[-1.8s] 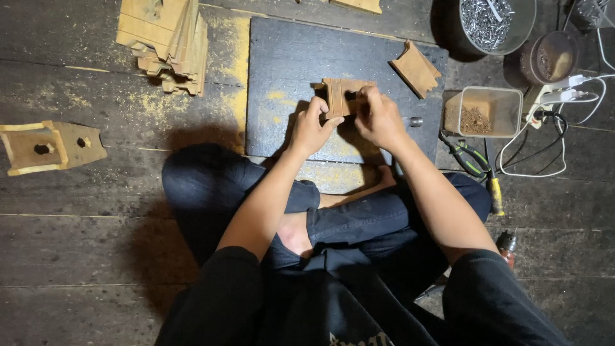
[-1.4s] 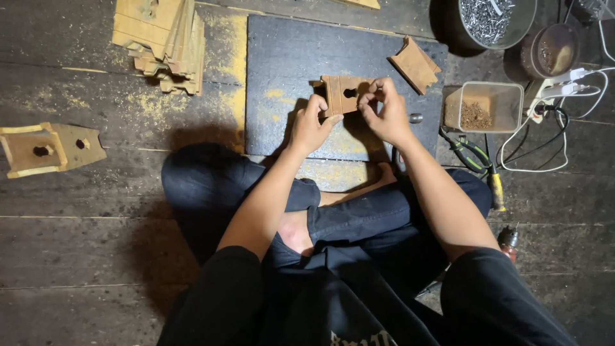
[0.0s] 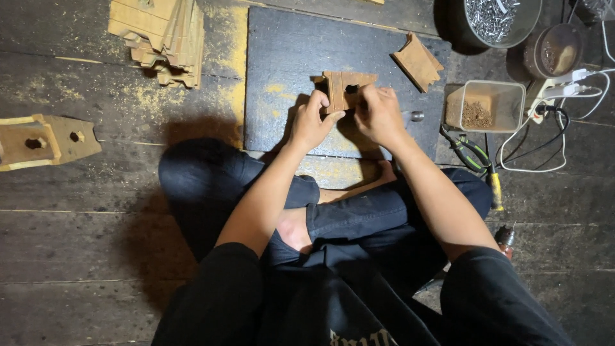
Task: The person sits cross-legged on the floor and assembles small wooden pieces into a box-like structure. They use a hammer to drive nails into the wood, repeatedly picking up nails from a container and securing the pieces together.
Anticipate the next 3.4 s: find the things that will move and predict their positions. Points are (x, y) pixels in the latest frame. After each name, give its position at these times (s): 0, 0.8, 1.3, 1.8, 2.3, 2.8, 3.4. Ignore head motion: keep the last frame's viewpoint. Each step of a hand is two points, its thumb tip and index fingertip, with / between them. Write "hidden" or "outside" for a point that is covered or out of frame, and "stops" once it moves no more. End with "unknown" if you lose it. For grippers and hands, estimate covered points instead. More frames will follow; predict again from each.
claw hammer with red and black handle: (404, 135) (403, 128) (431, 107) (403, 111) (388, 121) (383, 118) (384, 118)
left hand: (343, 114)/(325, 104) (342, 112)/(337, 91) stops
right hand: (357, 115)/(360, 103) (394, 139)/(418, 116) (422, 119)/(430, 102) (391, 126)/(393, 114) (378, 132)/(376, 124) (379, 131)/(379, 120) (375, 127)/(373, 120)

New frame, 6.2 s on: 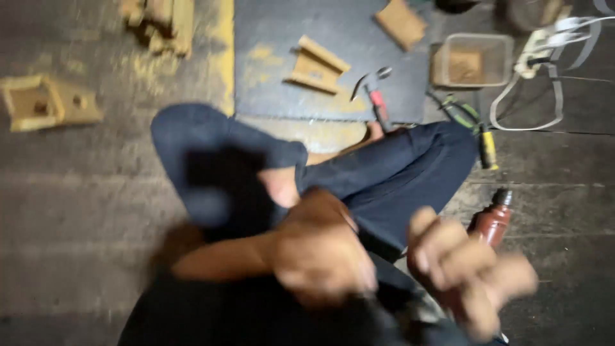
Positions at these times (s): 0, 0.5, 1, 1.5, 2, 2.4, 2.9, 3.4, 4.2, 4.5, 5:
wooden box assembly: (317, 66) (320, 62) (320, 69) (316, 64) (322, 73) (322, 73) (322, 73) (323, 79) (334, 66) stops
light grooved wooden panel with a hole: outside outside outside outside outside (319, 59) (334, 43) (325, 71) (332, 62) stops
left hand: (331, 261)/(357, 266) (312, 99)/(314, 72) (308, 93)/(308, 84) outside outside (319, 40)/(307, 39) (316, 61)/(305, 43) (314, 96)/(318, 74) (338, 86)/(340, 48) (336, 85)/(336, 47) (344, 84)/(338, 47)
right hand: (478, 297)/(463, 280) (398, 43)/(417, 8) (391, 41)/(411, 7) (320, 76)/(323, 41) (355, 70)/(364, 44) (314, 110)/(343, 49) (342, 85)/(351, 37) (357, 80)/(353, 30) (447, 76)/(455, 67) (451, 68)/(471, 62) (487, 28)/(488, 21)

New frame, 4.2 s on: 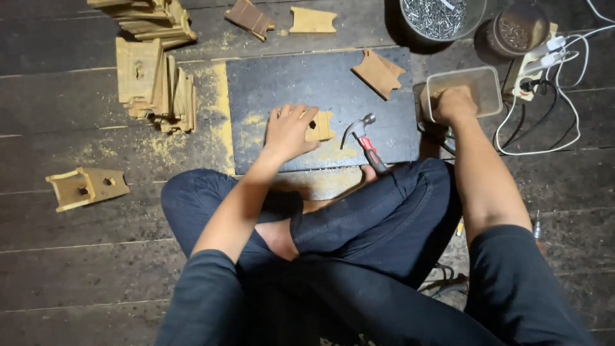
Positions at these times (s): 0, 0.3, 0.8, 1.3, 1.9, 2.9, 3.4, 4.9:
left hand: (319, 145)/(317, 112) (318, 144)/(312, 112) (324, 143)/(315, 111) (321, 144)/(314, 111) (320, 144)/(314, 112) (303, 139)/(309, 110) (306, 139)/(309, 110) (310, 139)/(309, 109)
right hand: (437, 114)/(444, 104) (436, 108)/(456, 99) (458, 70)/(457, 65) (340, 117)/(333, 107) (330, 136)/(329, 126) (330, 129)/(326, 119) (331, 132)/(330, 124) (357, 143)/(360, 140)

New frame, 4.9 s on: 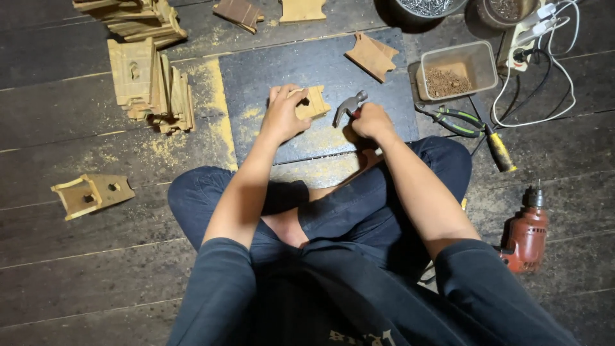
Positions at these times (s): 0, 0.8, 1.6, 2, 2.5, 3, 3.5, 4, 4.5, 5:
wooden box assembly: (306, 107) (304, 107) (305, 106) (306, 106) (306, 103) (304, 108) (286, 105) (305, 116) stops
claw hammer with red and black handle: (357, 113) (330, 113) (337, 106) (335, 113) (344, 110) (348, 111) (377, 101) (379, 110) stops
light grooved wooden panel with a hole: (305, 102) (303, 102) (304, 101) (305, 102) (306, 99) (303, 103) (288, 100) (304, 112) stops
left hand: (309, 124)/(306, 93) (312, 121)/(306, 96) (311, 123)/(307, 95) (311, 123)/(307, 96) (312, 120)/(308, 96) (307, 125)/(306, 93) (318, 110)/(285, 90) (301, 134)/(312, 95) (297, 135)/(266, 105) (297, 136)/(278, 108)
right hand: (357, 124)/(359, 121) (343, 127)/(339, 115) (348, 118)/(344, 108) (347, 118)/(342, 107) (350, 124)/(345, 115) (355, 116)/(352, 112) (374, 111)/(383, 101) (435, 83)/(447, 78) (435, 84)/(450, 75) (445, 57)/(443, 55)

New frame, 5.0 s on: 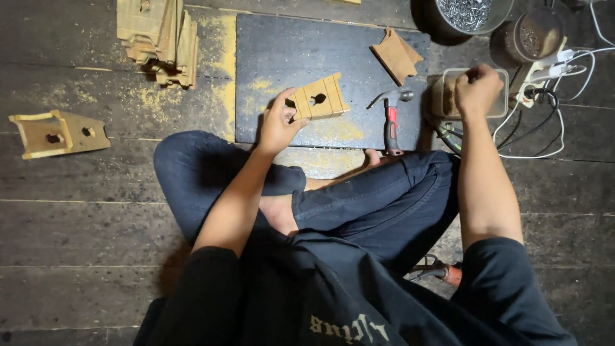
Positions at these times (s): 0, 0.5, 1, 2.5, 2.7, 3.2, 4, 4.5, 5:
claw hammer with red and black handle: (392, 115) (392, 115) (392, 115) (399, 108) (408, 90) (321, 118) (325, 116) (316, 123) (324, 113)
left hand: (309, 122)/(296, 87) (307, 124)/(298, 101) (307, 125)/(295, 108) (312, 122)/(303, 119) (313, 122)/(303, 119) (308, 120)/(301, 117) (309, 120)/(301, 118) (306, 118)/(302, 113) (303, 118)/(302, 113)
right hand: (468, 77)/(467, 75) (340, 110)/(340, 107) (317, 125)/(317, 119) (393, 122)/(410, 109) (398, 102)/(403, 95) (330, 134)/(322, 123) (328, 134)/(319, 144) (322, 137)/(319, 130) (328, 133)/(323, 138)

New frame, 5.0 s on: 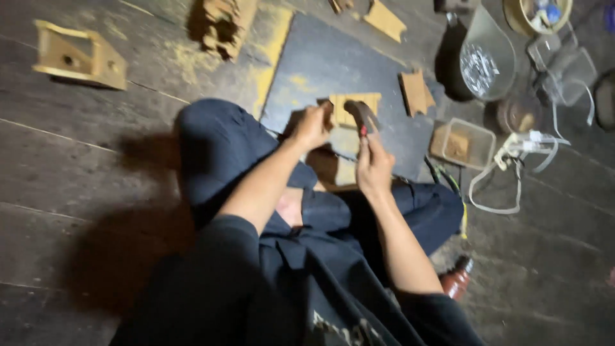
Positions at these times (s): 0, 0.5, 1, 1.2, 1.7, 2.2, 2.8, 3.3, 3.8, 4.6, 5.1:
wooden box assembly: (353, 113) (355, 115) (353, 98) (357, 117) stops
claw hammer with red and black handle: (363, 126) (379, 134) (402, 139) (400, 142) (400, 142) (400, 142) (400, 142) (400, 142) (400, 142) (397, 140) (418, 121)
light grooved wooden panel with a hole: (354, 109) (357, 110) (356, 94) (360, 114) stops
left hand: (332, 126)/(333, 121) (333, 119)/(338, 110) (370, 129)/(370, 101) (358, 142)/(374, 110) (343, 137)/(343, 98) (343, 133)/(340, 104) (341, 132)/(339, 117) (342, 132)/(336, 107) (341, 133)/(336, 111) (342, 133)/(336, 115) (341, 134)/(332, 121)
right hand: (365, 144)/(357, 147) (386, 145)/(383, 138) (417, 140)/(420, 131) (459, 138)/(463, 135) (448, 147)/(457, 149) (467, 149)/(468, 146) (468, 117)/(470, 115) (352, 125)/(353, 126) (349, 129)/(352, 129) (387, 149)/(404, 131) (411, 132)/(419, 118)

